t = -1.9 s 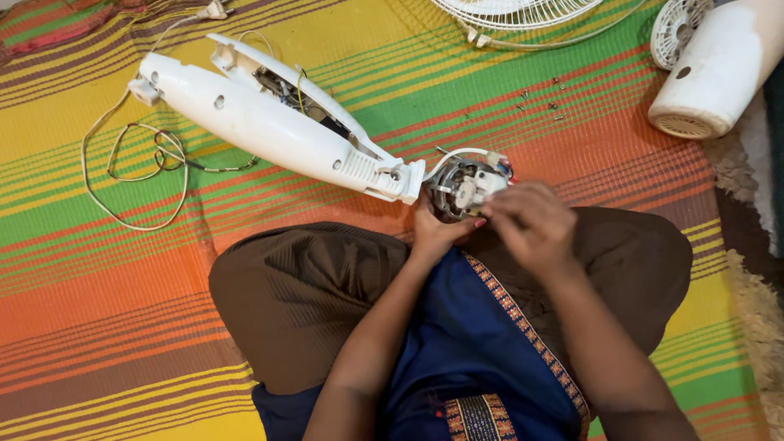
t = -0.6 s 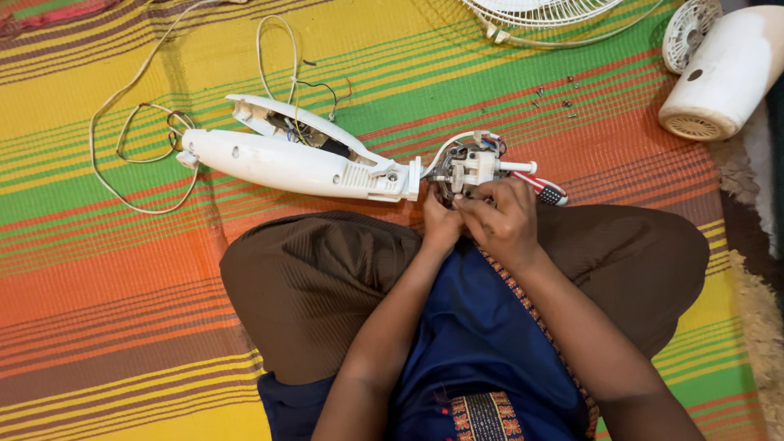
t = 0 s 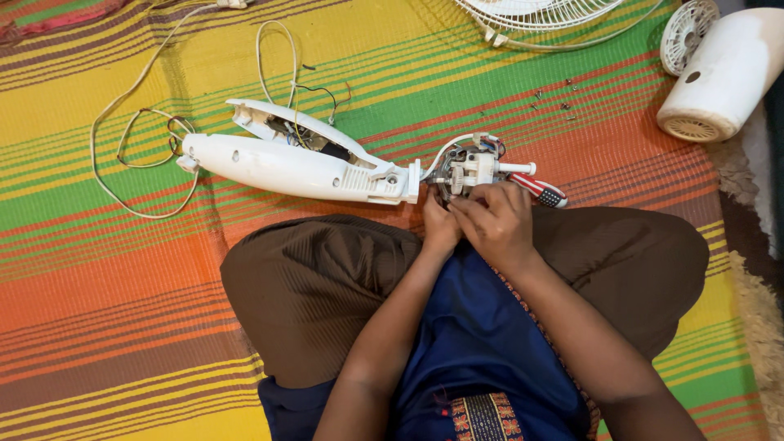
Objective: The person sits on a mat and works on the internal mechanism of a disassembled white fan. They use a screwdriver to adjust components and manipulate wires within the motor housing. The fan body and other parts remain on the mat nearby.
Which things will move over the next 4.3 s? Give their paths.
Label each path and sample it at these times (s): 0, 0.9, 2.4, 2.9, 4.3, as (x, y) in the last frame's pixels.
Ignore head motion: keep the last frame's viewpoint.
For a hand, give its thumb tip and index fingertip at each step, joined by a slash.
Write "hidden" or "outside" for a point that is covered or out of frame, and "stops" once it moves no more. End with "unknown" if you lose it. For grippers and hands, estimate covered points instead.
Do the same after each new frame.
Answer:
fan motor assembly with white gearbox: (469, 169) (472, 165) (475, 161) (473, 162) (498, 149)
left hand: (466, 196)/(453, 180) (457, 190)/(452, 179) (460, 185)/(455, 174) (483, 195)/(467, 176) (480, 189)/(472, 180)
right hand: (457, 210)/(456, 199) (449, 202)/(459, 196) (457, 205)/(463, 199) (510, 185)/(509, 167) (492, 171)/(494, 151)

